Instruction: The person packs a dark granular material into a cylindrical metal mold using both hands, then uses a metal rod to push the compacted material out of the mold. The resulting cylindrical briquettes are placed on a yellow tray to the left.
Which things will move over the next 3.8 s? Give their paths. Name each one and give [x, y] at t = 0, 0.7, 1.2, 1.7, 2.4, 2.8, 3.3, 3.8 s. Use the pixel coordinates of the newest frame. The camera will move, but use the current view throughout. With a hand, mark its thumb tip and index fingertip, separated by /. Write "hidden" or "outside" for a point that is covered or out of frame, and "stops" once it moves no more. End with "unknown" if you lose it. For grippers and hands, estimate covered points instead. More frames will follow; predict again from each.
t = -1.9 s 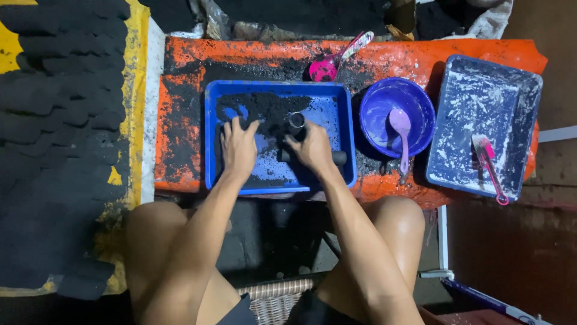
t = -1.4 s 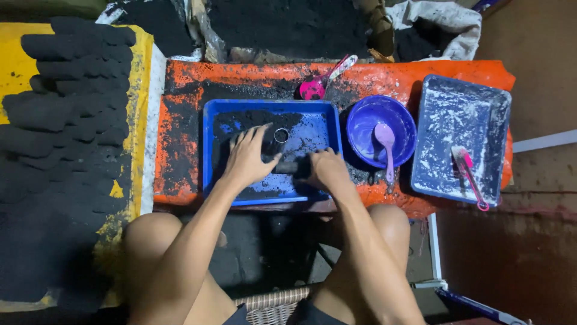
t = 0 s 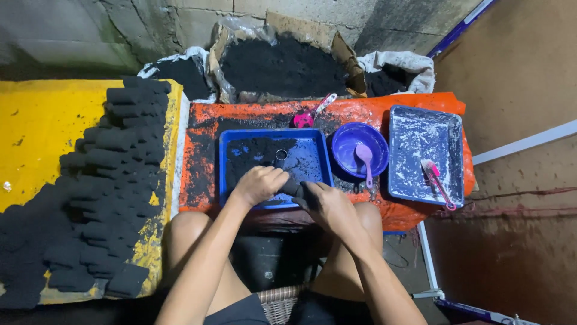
dark plunger rod: [296, 190] [298, 139] [288, 139] [280, 142] [278, 146] [280, 148] [283, 146] [281, 151]
left hand: [284, 177]/[285, 178] [277, 167]/[269, 141] [278, 163]/[279, 149] [278, 164]/[281, 149] [279, 163]/[281, 152] stops
right hand: [305, 209]/[303, 187] [304, 149]/[316, 141] [308, 152]/[300, 135] [290, 142]/[278, 137] [290, 144]/[279, 144] [290, 148]/[283, 140] [294, 147]/[289, 142] [292, 153]/[282, 142]

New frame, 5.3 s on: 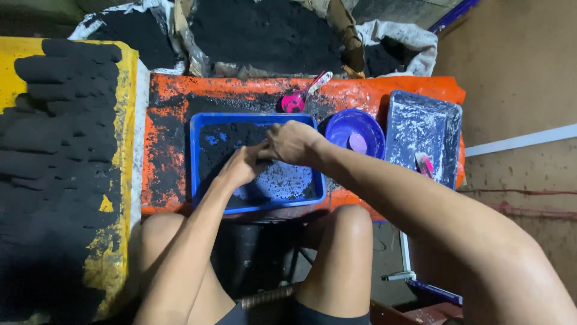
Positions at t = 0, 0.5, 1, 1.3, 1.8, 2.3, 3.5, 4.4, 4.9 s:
left hand: [268, 170]/[272, 149] [268, 164]/[267, 158] [269, 167]/[267, 161] [266, 168]/[265, 163] [265, 166]/[271, 150] [268, 163]/[267, 163] [270, 160]/[274, 150] [269, 163]/[272, 151] [268, 162]/[269, 156]
right hand: [280, 150]/[269, 152] [272, 158]/[272, 139] [277, 146]/[279, 151] [276, 150]/[278, 157] [279, 151]/[280, 147] [275, 145]/[283, 155] [274, 154]/[278, 152] [280, 162]/[280, 157] [284, 147]/[288, 153]

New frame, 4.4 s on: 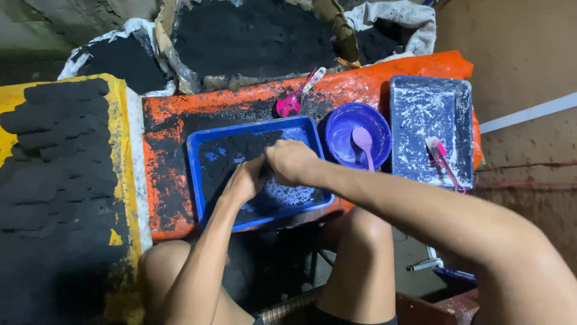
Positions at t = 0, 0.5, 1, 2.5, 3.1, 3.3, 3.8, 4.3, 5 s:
dark plunger rod: [269, 166] [269, 165] hidden [265, 161] [273, 156] [273, 150] stops
left hand: [268, 177]/[270, 164] [267, 176]/[268, 169] [262, 176]/[262, 175] [278, 166]/[273, 174] [281, 167]/[277, 174] [279, 166]/[275, 173] [278, 165]/[274, 171] [275, 162]/[272, 169] [274, 159]/[271, 165]
right hand: [279, 176]/[278, 170] [280, 161]/[286, 165] [263, 172]/[270, 170] [256, 169]/[260, 162] [265, 138]/[262, 160] [260, 134]/[263, 160] [259, 142]/[263, 164] [259, 157]/[273, 167] [259, 141]/[268, 161]

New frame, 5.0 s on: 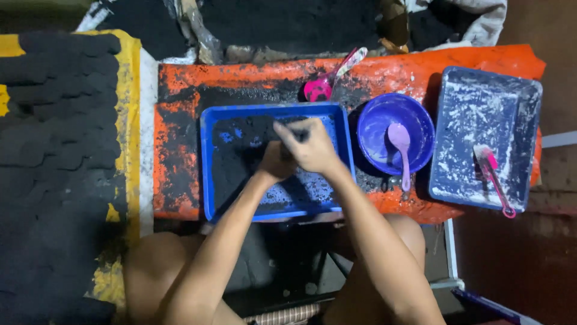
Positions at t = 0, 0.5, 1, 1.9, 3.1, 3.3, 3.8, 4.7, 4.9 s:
right hand: [282, 124]/[290, 150] [290, 119]/[284, 150] [272, 139]/[288, 155] [273, 140]/[291, 158] [275, 124]/[274, 152] [282, 115]/[281, 148] [270, 127]/[279, 152] [280, 120]/[281, 148] [282, 113]/[284, 143]

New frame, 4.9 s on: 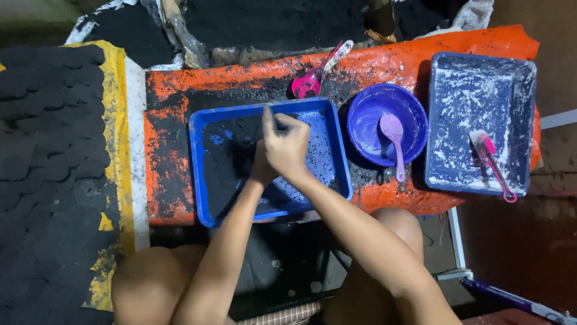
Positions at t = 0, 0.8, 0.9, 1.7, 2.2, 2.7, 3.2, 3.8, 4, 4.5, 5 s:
cylindrical metal mold: hidden hidden hidden hidden hidden hidden hidden hidden hidden [278, 154] [260, 147]
dark plunger rod: [281, 129] [278, 135] [282, 132] [285, 132] [279, 130] [281, 137] [275, 136] [279, 140] [281, 139] [278, 143] [292, 134]
right hand: [265, 112]/[269, 142] [270, 112]/[267, 145] [266, 113]/[269, 145] [268, 113]/[273, 145] [257, 122]/[268, 145] [256, 135]/[273, 153] [258, 117]/[263, 147] [252, 140]/[267, 160] [265, 122]/[268, 151] [256, 126]/[271, 151] [289, 104]/[277, 136]

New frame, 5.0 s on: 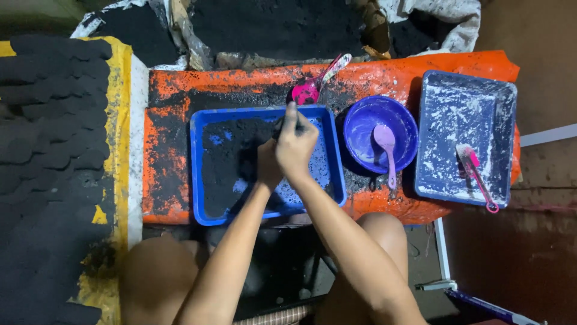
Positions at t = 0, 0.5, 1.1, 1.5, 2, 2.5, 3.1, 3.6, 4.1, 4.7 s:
cylindrical metal mold: [261, 146] [240, 134] [250, 138] [247, 132] [247, 132] [264, 137] [269, 108] [254, 114] [279, 123] [264, 112]
dark plunger rod: [296, 132] [292, 143] [295, 147] [292, 143] [292, 144] [296, 150] [302, 133] [282, 135] [295, 151] [281, 151]
black cylindrical briquette: hidden hidden hidden hidden hidden [218, 124] [236, 88] [217, 88] [263, 88] [245, 77]
left hand: [290, 146]/[284, 148] [251, 130]/[257, 122] [265, 128]/[265, 135] [265, 123]/[264, 130] [266, 124]/[265, 129] [278, 129]/[279, 133] [292, 118]/[297, 115] [273, 87]/[270, 103] [313, 107]/[300, 130] [289, 96]/[285, 111]
right hand: [294, 103]/[281, 133] [293, 157]/[294, 135] [302, 159]/[305, 144] [299, 157]/[301, 141] [299, 158]/[302, 143] [297, 158]/[297, 142] [293, 140]/[300, 128] [280, 146]/[287, 133] [270, 161]/[280, 145] [270, 162]/[273, 153]

